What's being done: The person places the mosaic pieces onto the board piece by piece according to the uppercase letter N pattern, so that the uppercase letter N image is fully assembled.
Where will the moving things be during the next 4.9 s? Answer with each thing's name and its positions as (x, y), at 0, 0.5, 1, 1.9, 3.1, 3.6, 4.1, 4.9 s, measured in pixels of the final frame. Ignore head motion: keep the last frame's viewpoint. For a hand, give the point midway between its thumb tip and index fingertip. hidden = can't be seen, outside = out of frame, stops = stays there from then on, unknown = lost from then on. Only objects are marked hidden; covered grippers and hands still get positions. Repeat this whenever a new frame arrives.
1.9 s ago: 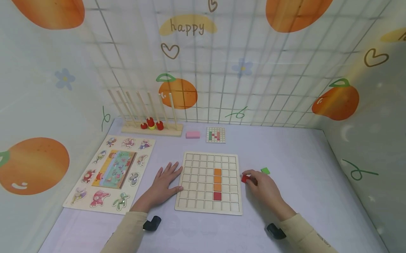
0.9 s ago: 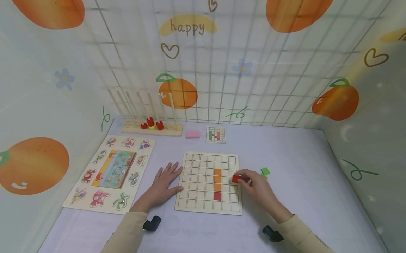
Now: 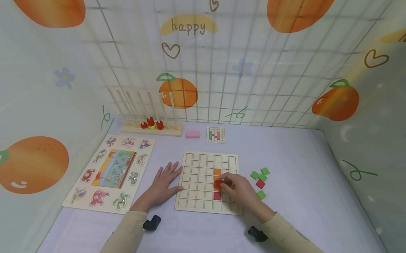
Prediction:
red square tile: (218, 183) (211, 186) stops
red square tile: (260, 184) (260, 184) (260, 184) (260, 184) (260, 184) (260, 184) (261, 183) (250, 183)
right hand: (217, 183) (210, 186) (207, 187) (208, 187) (232, 184) (251, 181) (257, 184) (249, 184)

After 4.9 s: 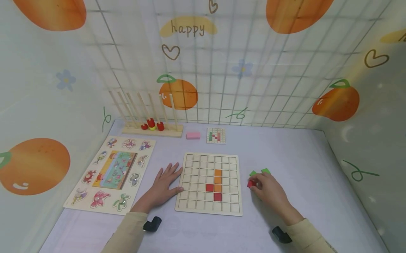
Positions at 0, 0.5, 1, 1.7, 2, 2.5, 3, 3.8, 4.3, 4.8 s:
red square tile: (251, 183) (251, 184) (248, 182) (234, 179) (226, 178) (213, 179) (206, 179) (202, 179) stops
right hand: (250, 185) (248, 185) (246, 181) (232, 179) (224, 178) (211, 179) (204, 178) stops

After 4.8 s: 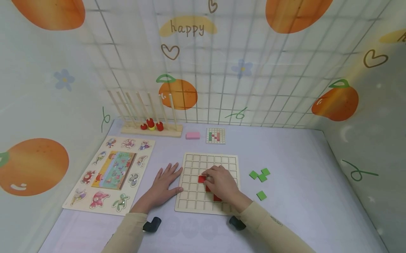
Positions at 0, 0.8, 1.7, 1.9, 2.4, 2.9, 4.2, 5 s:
green square tile: (261, 195) hidden hidden (261, 195) (258, 192) (250, 184) (238, 178) (215, 173)
right hand: (202, 178) (227, 181) (254, 191) (257, 195) (256, 193) (249, 185) (239, 177) (214, 172)

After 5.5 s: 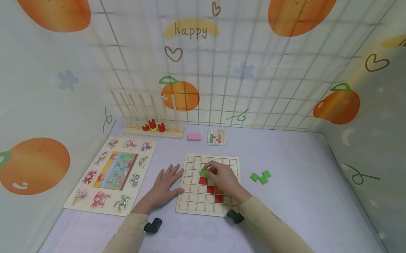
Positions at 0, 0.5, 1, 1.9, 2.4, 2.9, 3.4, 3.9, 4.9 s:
green square tile: (204, 173) (197, 173) stops
right hand: (203, 171) (196, 172) (194, 172) (195, 172) (203, 171) (218, 174) (235, 176) (252, 175) (247, 179)

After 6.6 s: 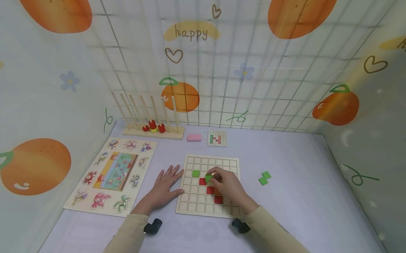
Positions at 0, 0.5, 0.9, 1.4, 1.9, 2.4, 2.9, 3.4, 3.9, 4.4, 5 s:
green square tile: (209, 179) (198, 180) (195, 181) stops
green square tile: (263, 181) (263, 181) (263, 181) (263, 181) (263, 181) (263, 181) (263, 181) (263, 181) (261, 180) (250, 181) (249, 181)
right hand: (207, 177) (196, 179) (193, 180) (193, 181) (194, 181) (202, 181) (225, 180) (253, 178) (259, 179) (249, 181) (248, 179)

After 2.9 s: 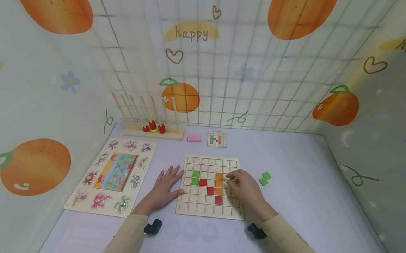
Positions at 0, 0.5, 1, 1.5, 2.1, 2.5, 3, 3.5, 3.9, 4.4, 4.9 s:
green square tile: (263, 181) (263, 181) (261, 181) (250, 181) (249, 182) (241, 180) (224, 181) (207, 185) (197, 190) (193, 190) (194, 190)
right hand: (225, 180) (253, 179) (259, 180) (249, 181) (248, 180) (240, 178) (223, 180) (206, 184) (196, 188) (192, 189) (193, 190)

